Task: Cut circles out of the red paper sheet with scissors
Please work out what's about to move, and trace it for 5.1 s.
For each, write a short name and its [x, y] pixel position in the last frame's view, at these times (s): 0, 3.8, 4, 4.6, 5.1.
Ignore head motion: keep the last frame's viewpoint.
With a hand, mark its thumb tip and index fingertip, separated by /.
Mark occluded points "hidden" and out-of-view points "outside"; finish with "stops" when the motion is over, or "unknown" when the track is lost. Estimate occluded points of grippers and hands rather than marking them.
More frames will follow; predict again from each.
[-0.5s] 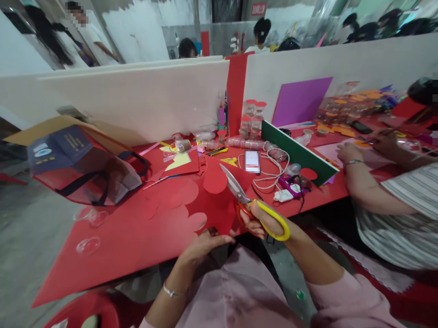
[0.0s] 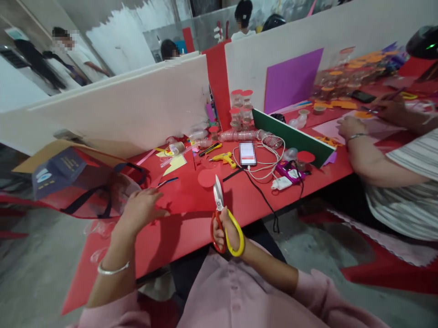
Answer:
yellow-handled scissors: [222, 215] hidden [219, 208] stops
left hand: [165, 208]/[162, 203] [208, 183]/[208, 193] stops

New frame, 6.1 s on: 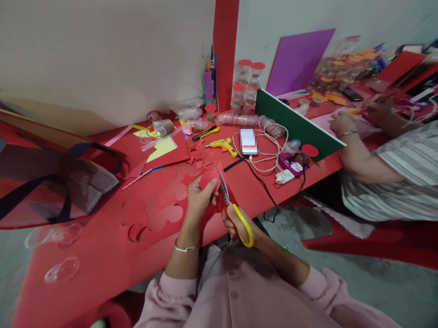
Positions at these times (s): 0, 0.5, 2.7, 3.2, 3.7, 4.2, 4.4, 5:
yellow-handled scissors: [230, 205] [231, 206] [241, 204] stops
left hand: [217, 178]/[214, 189] [217, 179]/[214, 189] [219, 181]/[214, 190] [219, 184]/[216, 193] stops
right hand: [230, 203]/[225, 219] [231, 205]/[227, 221] [240, 204]/[243, 222] stops

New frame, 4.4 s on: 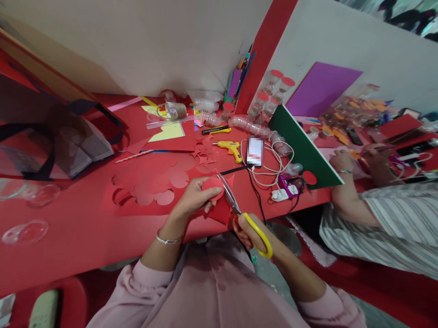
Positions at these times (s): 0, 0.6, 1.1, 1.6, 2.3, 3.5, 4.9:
yellow-handled scissors: [240, 213] [238, 211] [240, 212] [241, 214] [243, 216] [247, 215] [231, 159]
red paper circle piece: [214, 191] [214, 192] [214, 193] [215, 195] [215, 197] [215, 197] [212, 175]
left hand: [223, 189]/[217, 195] [224, 190]/[216, 197] [223, 191]/[216, 199] [224, 195]/[217, 202] [223, 197]/[216, 204] [224, 200]/[219, 204] [220, 170]/[219, 180]
right hand: [238, 215]/[238, 233] [239, 215]/[235, 233] [240, 215]/[240, 233] [240, 217]/[240, 234] [241, 220]/[245, 236] [247, 220]/[253, 236] [219, 166]/[220, 167]

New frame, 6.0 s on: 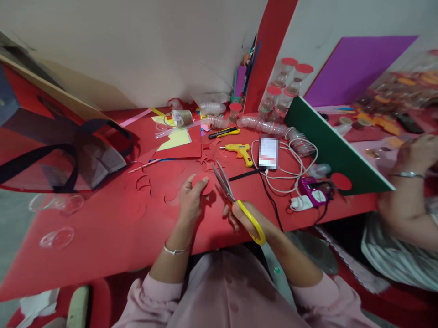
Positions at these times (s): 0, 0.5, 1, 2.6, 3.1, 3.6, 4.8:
yellow-handled scissors: [233, 200] [230, 209] [228, 208] hidden [238, 162] hidden [234, 165]
red paper circle piece: [203, 183] [205, 187] [205, 188] [212, 173] [214, 173] [215, 172] [212, 179]
left hand: [209, 178]/[205, 180] [210, 182]/[209, 185] [209, 182]/[208, 184] [221, 182]/[205, 163] [220, 182]/[205, 164] [220, 182]/[208, 167] [219, 178]/[213, 178]
right hand: [233, 203]/[224, 218] [226, 212]/[221, 225] [223, 212]/[220, 225] unknown

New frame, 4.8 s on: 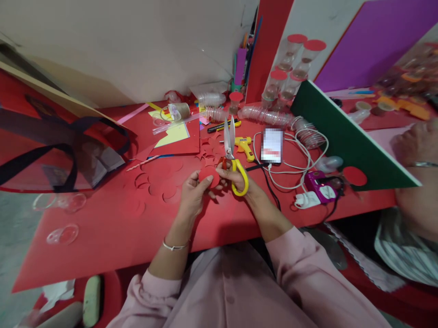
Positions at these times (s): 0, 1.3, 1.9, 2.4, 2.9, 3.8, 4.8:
yellow-handled scissors: [232, 161] [228, 163] [240, 202] [234, 212] [234, 211] [234, 211] [255, 178]
red paper circle piece: [209, 177] [201, 176] [200, 185] [208, 189] [209, 190] [208, 190] [218, 191]
left hand: [215, 176]/[210, 175] [206, 172]/[203, 177] [207, 181]/[206, 180] [213, 188]/[212, 187] [213, 189]/[213, 186] [214, 189]/[213, 186] [220, 191]/[217, 190]
right hand: [216, 170]/[219, 175] [221, 167]/[219, 177] [236, 207]/[229, 213] [227, 218]/[223, 226] [227, 218]/[224, 227] [227, 218]/[225, 229] [223, 192]/[232, 186]

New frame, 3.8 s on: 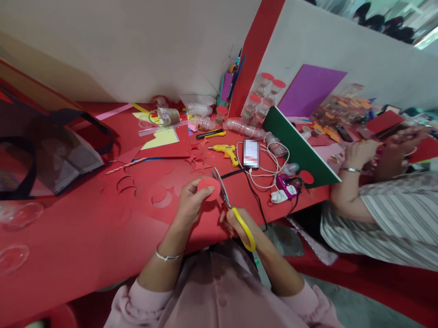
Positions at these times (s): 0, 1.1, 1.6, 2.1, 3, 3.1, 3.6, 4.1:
yellow-handled scissors: [230, 207] [248, 176] [248, 179] [242, 183] [242, 203] [251, 194] [246, 180] [243, 188]
red paper circle piece: [209, 189] [217, 189] [218, 190] [215, 186] [211, 187] [214, 188] [218, 190] [215, 188]
left hand: [214, 188]/[212, 184] [222, 188]/[215, 189] [223, 190]/[218, 188] [220, 186]/[214, 185] [216, 184]/[211, 186] [219, 187]/[214, 187] [226, 190]/[221, 189] [223, 187]/[216, 188]
right hand: [227, 212]/[221, 225] [223, 189]/[228, 185] [226, 188]/[229, 187] [219, 193]/[224, 190] [236, 206]/[227, 211] [236, 196]/[232, 205] [227, 184]/[227, 192] [229, 194]/[224, 203]

